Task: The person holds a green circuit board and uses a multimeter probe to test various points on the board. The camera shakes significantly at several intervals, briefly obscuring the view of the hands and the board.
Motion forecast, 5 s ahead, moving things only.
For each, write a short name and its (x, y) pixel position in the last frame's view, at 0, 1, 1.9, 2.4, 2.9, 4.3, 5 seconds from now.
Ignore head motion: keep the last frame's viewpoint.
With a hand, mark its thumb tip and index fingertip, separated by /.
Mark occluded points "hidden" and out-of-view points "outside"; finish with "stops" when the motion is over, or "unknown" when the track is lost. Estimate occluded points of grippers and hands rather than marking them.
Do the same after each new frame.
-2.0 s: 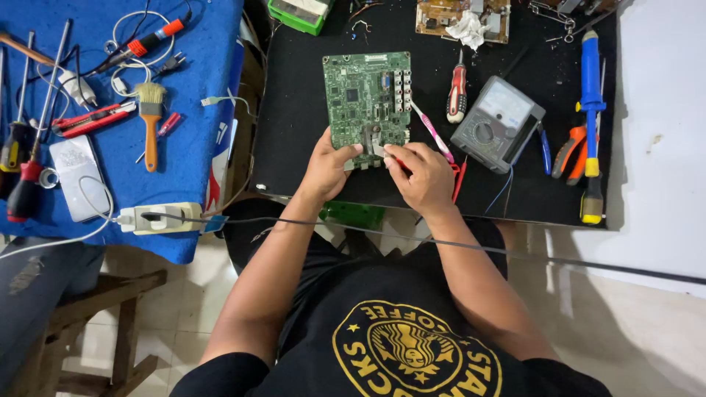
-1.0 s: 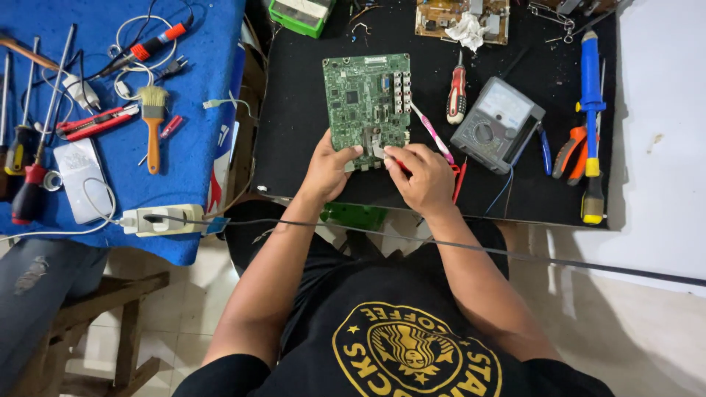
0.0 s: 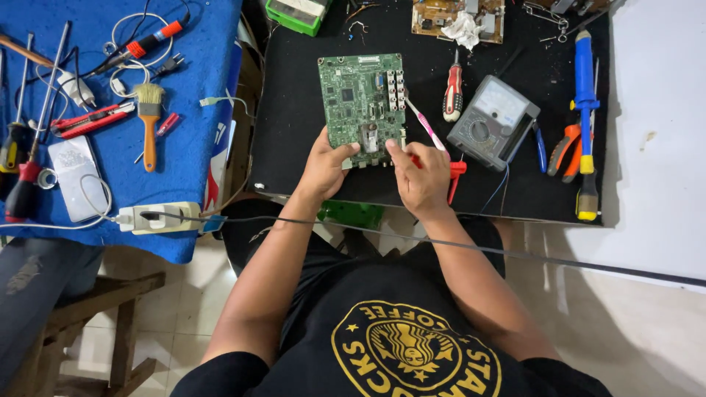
red utility knife: (416, 161) (403, 160) stops
right hand: (397, 157)/(389, 143) (383, 158)/(385, 150) (384, 157)/(382, 148) stops

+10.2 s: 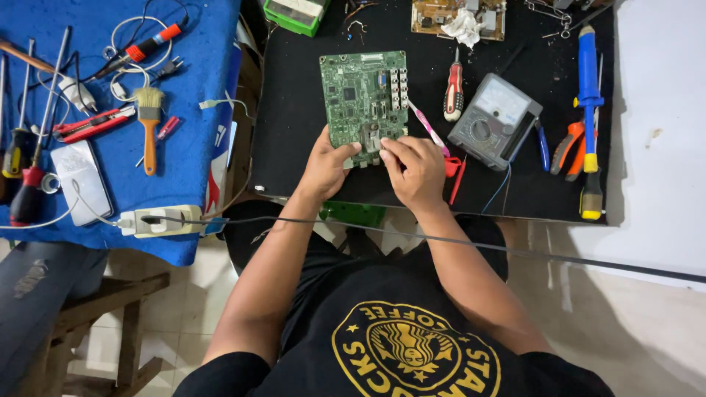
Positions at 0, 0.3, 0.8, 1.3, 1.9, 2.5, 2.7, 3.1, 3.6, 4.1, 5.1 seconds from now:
left hand: (355, 143)/(347, 120) (356, 144)/(340, 118) (349, 147)/(333, 125) (345, 148)/(332, 122) (358, 145)/(348, 118) (354, 145)/(343, 119) (354, 143)/(343, 117) (350, 147)/(341, 123) (349, 143)/(333, 119) stops

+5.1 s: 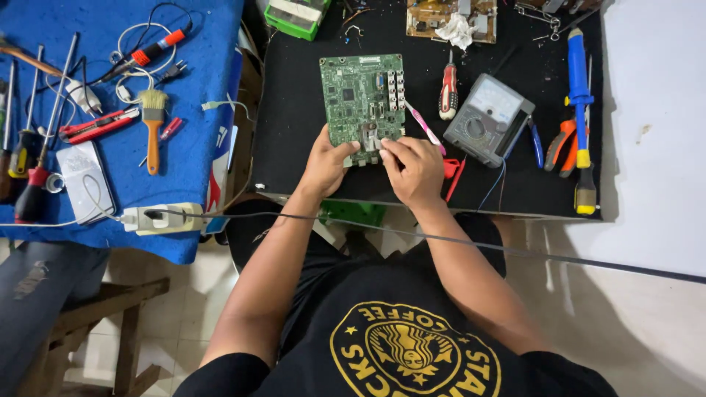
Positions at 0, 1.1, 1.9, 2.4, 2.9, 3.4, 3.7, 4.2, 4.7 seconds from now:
left hand: (352, 144)/(333, 123) (353, 143)/(342, 119) (353, 145)/(341, 120) (361, 145)/(350, 116) (361, 146)/(357, 122) (352, 149)/(349, 128) (358, 148)/(354, 127) (355, 146)/(353, 124) (356, 146)/(348, 124)

